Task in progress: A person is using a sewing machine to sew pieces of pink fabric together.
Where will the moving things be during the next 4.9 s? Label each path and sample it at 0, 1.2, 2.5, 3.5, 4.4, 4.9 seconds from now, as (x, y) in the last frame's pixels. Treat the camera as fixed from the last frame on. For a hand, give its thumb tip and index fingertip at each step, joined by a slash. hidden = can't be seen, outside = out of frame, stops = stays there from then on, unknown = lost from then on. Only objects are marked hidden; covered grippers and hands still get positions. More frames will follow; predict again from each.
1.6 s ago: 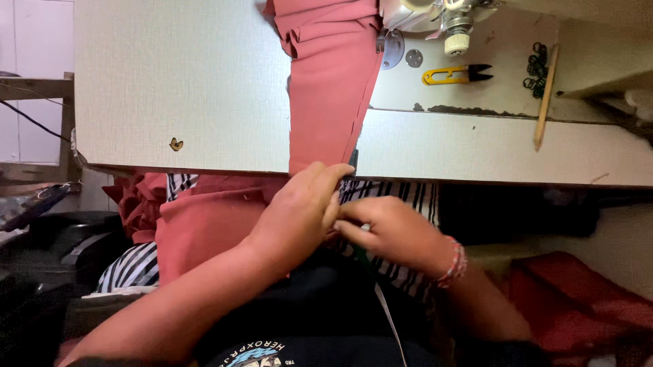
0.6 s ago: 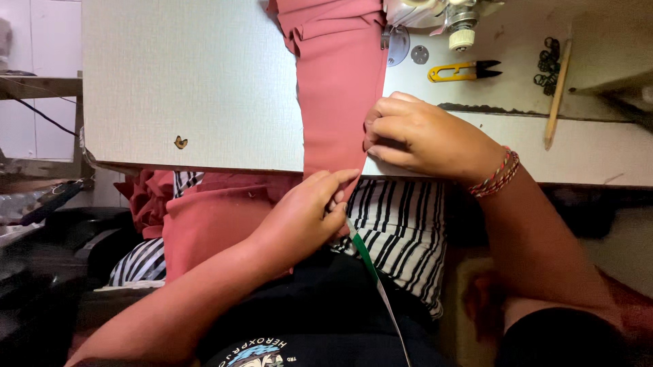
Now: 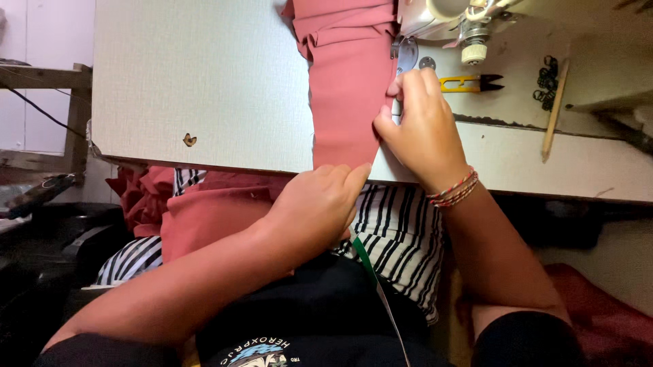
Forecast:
pink fabric piece: (349, 87) (354, 74) (369, 79) stops
left hand: (347, 201)/(364, 170) (372, 168)/(378, 154) (339, 14)/outside (376, 167)/(379, 167) (373, 172)/(373, 134) (370, 176)/(369, 137)
right hand: (381, 110)/(393, 93) (401, 126)/(392, 111) (385, 171)/(376, 165) (395, 173)/(394, 165) (399, 171)/(400, 172) (394, 178)/(402, 178)

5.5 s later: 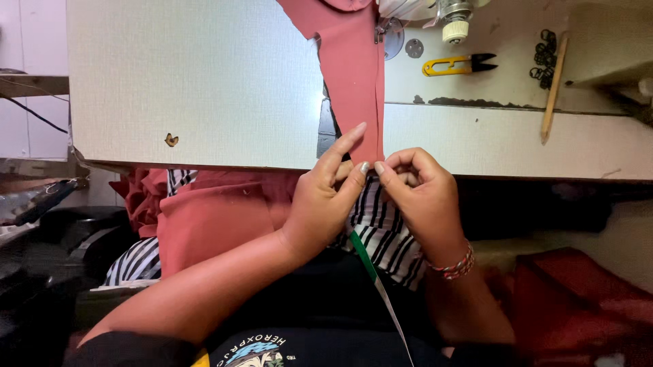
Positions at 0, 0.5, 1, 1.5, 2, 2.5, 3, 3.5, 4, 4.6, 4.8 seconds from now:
left hand: (358, 168)/(358, 129) (361, 167)/(362, 130) (357, 163)/(359, 122) (367, 177)/(383, 151) (366, 162)/(360, 166) (362, 167)/(357, 168) (366, 169)/(365, 166) (353, 163)/(352, 170) (352, 162)/(355, 168) stops
right hand: (383, 168)/(386, 166) (380, 169)/(386, 168) (375, 171)/(374, 163) (377, 171)/(375, 168) (373, 173)/(370, 172) (372, 175)/(371, 174) (387, 105)/(380, 101) (381, 113)/(378, 114) (379, 137)/(378, 133) (372, 133)/(375, 127) (375, 129)/(375, 122)

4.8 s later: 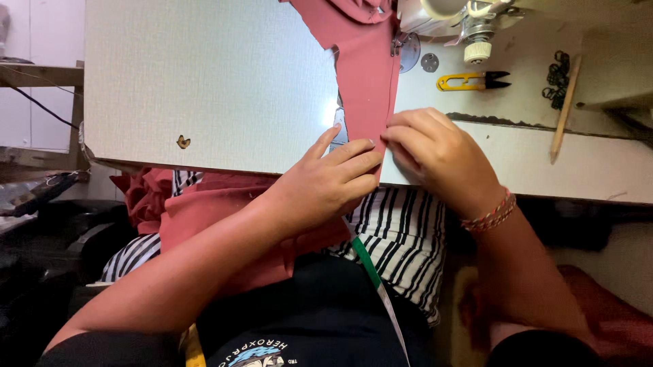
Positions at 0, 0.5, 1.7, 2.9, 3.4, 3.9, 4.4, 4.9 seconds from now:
pink fabric piece: (366, 69) (368, 71) (350, 22) outside outside outside outside outside
yellow thread snips: (472, 82) (472, 82) (472, 82) (472, 82) (472, 82) (472, 82) (460, 81) (486, 99)
left hand: (366, 175)/(368, 179) (361, 174)/(367, 175) (373, 117)/(376, 109) (373, 92)/(368, 90) (369, 100)/(375, 82) (370, 90)/(377, 57) (363, 46)/(374, 16) outside
right hand: (388, 141)/(387, 134) (392, 167)/(385, 155) (404, 101)/(397, 90) (402, 98)/(396, 93) (407, 106)/(393, 87) (416, 91)/(397, 65) (456, 84)/(461, 71) (477, 105)/(489, 91)

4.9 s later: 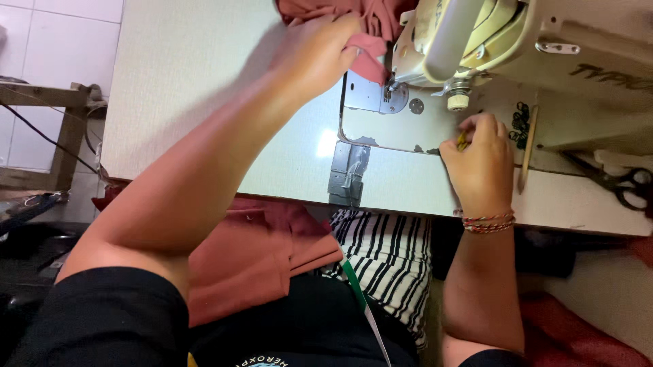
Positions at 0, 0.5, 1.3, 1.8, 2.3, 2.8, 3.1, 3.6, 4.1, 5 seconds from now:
pink fabric piece: (352, 20) (293, 55) (292, 86) (321, 197) (311, 207) (360, 290) (452, 286) (310, 296) (266, 167) (266, 145)
pink fabric piece: hidden hidden hidden (377, 16) (379, 51) (361, 61) (304, 106) (315, 111) (344, 63) (349, 81)
yellow thread snips: (463, 139) (418, 158) (394, 125) (434, 134) (434, 134) (434, 134) (434, 134) (429, 133) (424, 132) (310, 238)
left hand: (353, 49)/(345, 43) (296, 126)/(291, 117) (304, 175)/(299, 166) outside (345, 246)/(362, 259) (288, 159)/(281, 165) (249, 267)/(230, 278) outside/(201, 354) (217, 282)/(240, 242) (293, 256)/(304, 169)
right hand: (455, 144)/(465, 132) (422, 164)/(409, 142) (381, 121)/(390, 123) (351, 192)/(358, 208) (318, 363)/(326, 352) outside (590, 281)/(603, 252) (421, 144)/(433, 142) (426, 142)/(424, 124) (319, 244)/(333, 256)

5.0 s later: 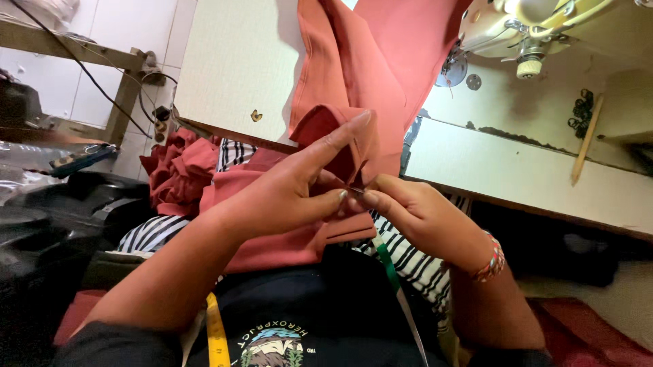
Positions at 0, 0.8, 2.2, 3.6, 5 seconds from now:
pink fabric piece: (337, 87) (342, 108) (471, 215) (385, 131) (428, 189)
pink fabric piece: (408, 49) (414, 34) (242, 64) (246, 59) (246, 59)
pink fabric piece: hidden hidden outside (426, 5) (426, 5)
yellow thread snips: (359, 191) (507, 118) (530, 118) stops
left hand: (347, 199)/(368, 115) (298, 258)/(333, 251) (170, 75)/(177, 44) outside (433, 165)/(450, 138)
right hand: (368, 196)/(378, 213) (498, 121)/(514, 107) (594, 229)/(607, 224) (549, 301)/(544, 304) (444, 163)/(445, 163)

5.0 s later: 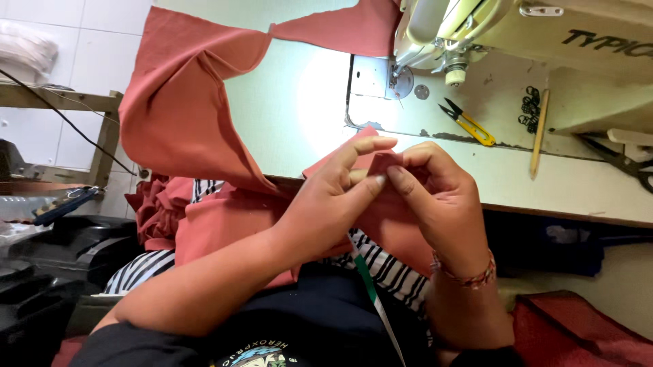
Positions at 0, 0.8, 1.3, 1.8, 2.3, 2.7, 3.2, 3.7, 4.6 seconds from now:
pink fabric piece: (383, 199) (382, 200) (383, 200) (380, 205) (377, 204) (379, 199) (383, 204) (370, 204) (371, 194)
left hand: (381, 175)/(396, 148) (378, 174)/(384, 172) (377, 167)/(385, 166) (382, 170)/(392, 162) (380, 159)/(385, 157) (373, 151)/(386, 153) (380, 149)/(390, 147) (377, 144)/(388, 147) (368, 129)/(374, 127)
right hand: (395, 172)/(396, 171) (397, 167)/(396, 174) (395, 170)/(394, 168) (396, 166)/(404, 169) (398, 173)/(397, 161) (401, 175)/(407, 171) (390, 195)/(394, 175) (394, 179)/(389, 155) (378, 191)/(392, 172)

